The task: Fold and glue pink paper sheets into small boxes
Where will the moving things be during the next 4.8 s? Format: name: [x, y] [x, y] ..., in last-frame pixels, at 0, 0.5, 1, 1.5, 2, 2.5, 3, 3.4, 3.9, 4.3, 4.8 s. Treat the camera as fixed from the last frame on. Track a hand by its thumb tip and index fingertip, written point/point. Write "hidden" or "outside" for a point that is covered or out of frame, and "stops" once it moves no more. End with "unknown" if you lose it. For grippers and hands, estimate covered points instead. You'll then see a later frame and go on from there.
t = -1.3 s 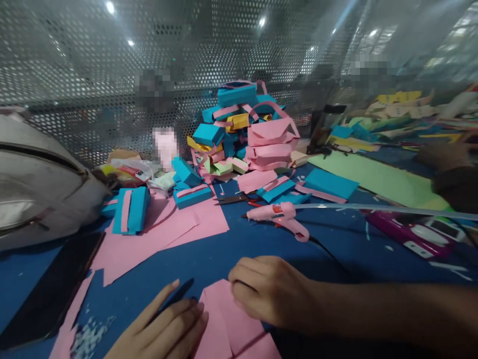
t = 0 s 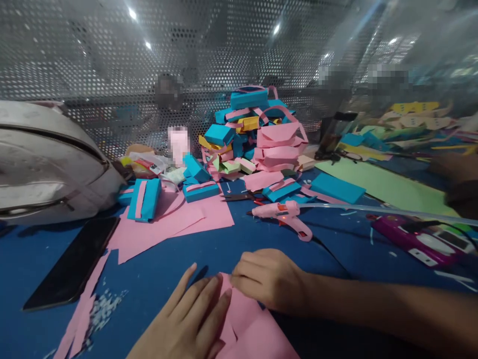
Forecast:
pink folded paper box: [248, 325] [247, 322] [247, 325] [246, 328] [246, 325] [246, 343] [230, 353] outside [230, 344] outside outside
left hand: [224, 329]/[232, 292] [228, 324]/[231, 291] [226, 321]/[234, 290] [221, 318]/[235, 288] [218, 317]/[232, 290] [204, 319]/[230, 291] [194, 289]/[187, 304] [199, 285]/[198, 292] [197, 299]/[184, 315] [217, 310]/[201, 325] [208, 302]/[196, 315]
right hand: [237, 279]/[238, 285] [237, 287]/[239, 293] [235, 290]/[241, 294] [234, 286]/[241, 288] [229, 286]/[229, 281] [251, 291]/[260, 290] [231, 288]/[232, 281] [216, 288]/[236, 293] [232, 287]/[210, 323] [224, 303]/[204, 309] [232, 282]/[213, 304]

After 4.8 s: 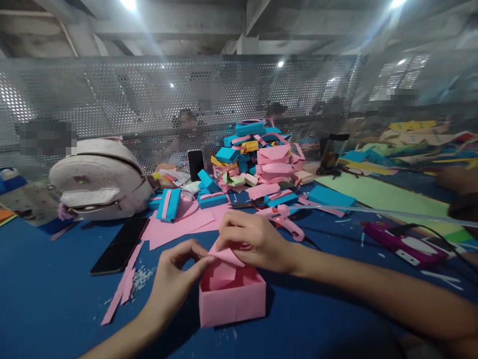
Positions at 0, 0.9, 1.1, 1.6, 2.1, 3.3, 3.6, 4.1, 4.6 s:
pink folded paper box: [232, 287] [231, 283] [232, 282] [235, 278] [234, 277] [188, 239] stops
pink hot glue gun: [280, 215] [280, 215] [280, 215] [280, 215] [280, 215] [269, 222] [253, 229] [235, 230] [235, 230]
left hand: [215, 255]/[208, 265] [211, 256]/[209, 266] [210, 259]/[213, 265] [211, 258]/[212, 267] [209, 253]/[208, 260] [181, 247]/[190, 247] stops
right hand: [230, 241]/[218, 250] [223, 255]/[217, 241] [220, 256]/[218, 241] [217, 252]/[223, 251] [224, 226]/[231, 231] [275, 231]/[272, 240] [257, 240]/[252, 251] [240, 241]/[241, 252] [240, 242]/[248, 254]

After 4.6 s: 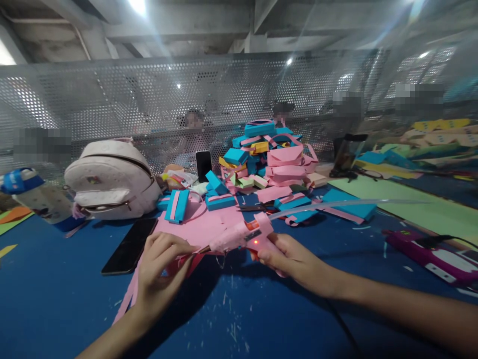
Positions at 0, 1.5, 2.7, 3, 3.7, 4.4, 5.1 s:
pink folded paper box: [199, 240] [195, 244] [195, 245] [195, 244] [194, 243] [190, 245] [192, 251]
pink hot glue gun: [248, 236] [268, 238] [274, 236] [274, 235] [275, 230] [276, 217] [292, 227]
left hand: [189, 252]/[198, 251] [189, 251]/[197, 251] [187, 250]/[195, 249] [187, 250]/[195, 249] [186, 248]/[193, 248] [181, 244]/[185, 245] [185, 248]/[188, 250]
right hand: [255, 250]/[262, 263] [274, 250]/[276, 264] [281, 250]/[283, 265] [280, 248]/[282, 263] [279, 242]/[277, 257] [278, 227]/[274, 229] [300, 246]/[295, 233]

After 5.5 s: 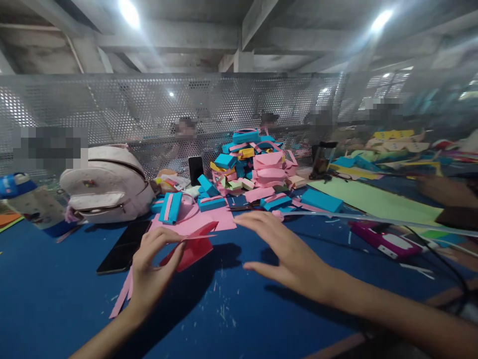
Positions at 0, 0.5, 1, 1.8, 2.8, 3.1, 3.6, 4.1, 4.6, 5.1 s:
pink folded paper box: [191, 247] [196, 257] [199, 260] [200, 262] [197, 269] [197, 270] [198, 271] [198, 270] [199, 266] [198, 264]
left hand: [182, 243]/[184, 244] [184, 250]/[185, 254] [188, 255]/[191, 255] [190, 257]/[193, 259] [195, 262]/[196, 264] [196, 264]/[197, 265] [196, 264]/[197, 266] [194, 264]/[195, 265] [190, 257]/[190, 258] [190, 256]/[190, 257]
right hand: [245, 268]/[233, 227] [203, 242]/[206, 234] [208, 240]/[211, 239] [207, 249]/[209, 248] [202, 262]/[204, 260] [203, 261]/[205, 259] [204, 259]/[205, 258] [203, 257]/[206, 255] [207, 242]/[212, 241] [208, 242]/[212, 243]

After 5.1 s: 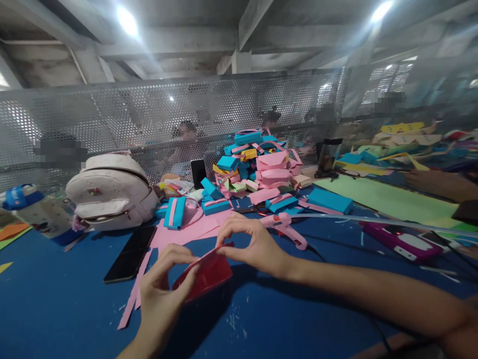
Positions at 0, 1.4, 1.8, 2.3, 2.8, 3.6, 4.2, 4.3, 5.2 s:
left hand: [197, 264]/[198, 265] [201, 272]/[203, 274] [200, 272]/[202, 276] [201, 269]/[201, 271] [199, 267]/[199, 270] [197, 264]/[197, 267] [197, 265]/[197, 268] [196, 263]/[197, 267] [194, 260]/[194, 265]
right hand: [215, 250]/[219, 250] [214, 264]/[218, 266] [214, 266]/[219, 266] [213, 260]/[217, 260] [215, 254]/[219, 255] [215, 252]/[218, 251] [216, 247]/[218, 248] [217, 247]/[219, 247] [218, 244]/[219, 242]

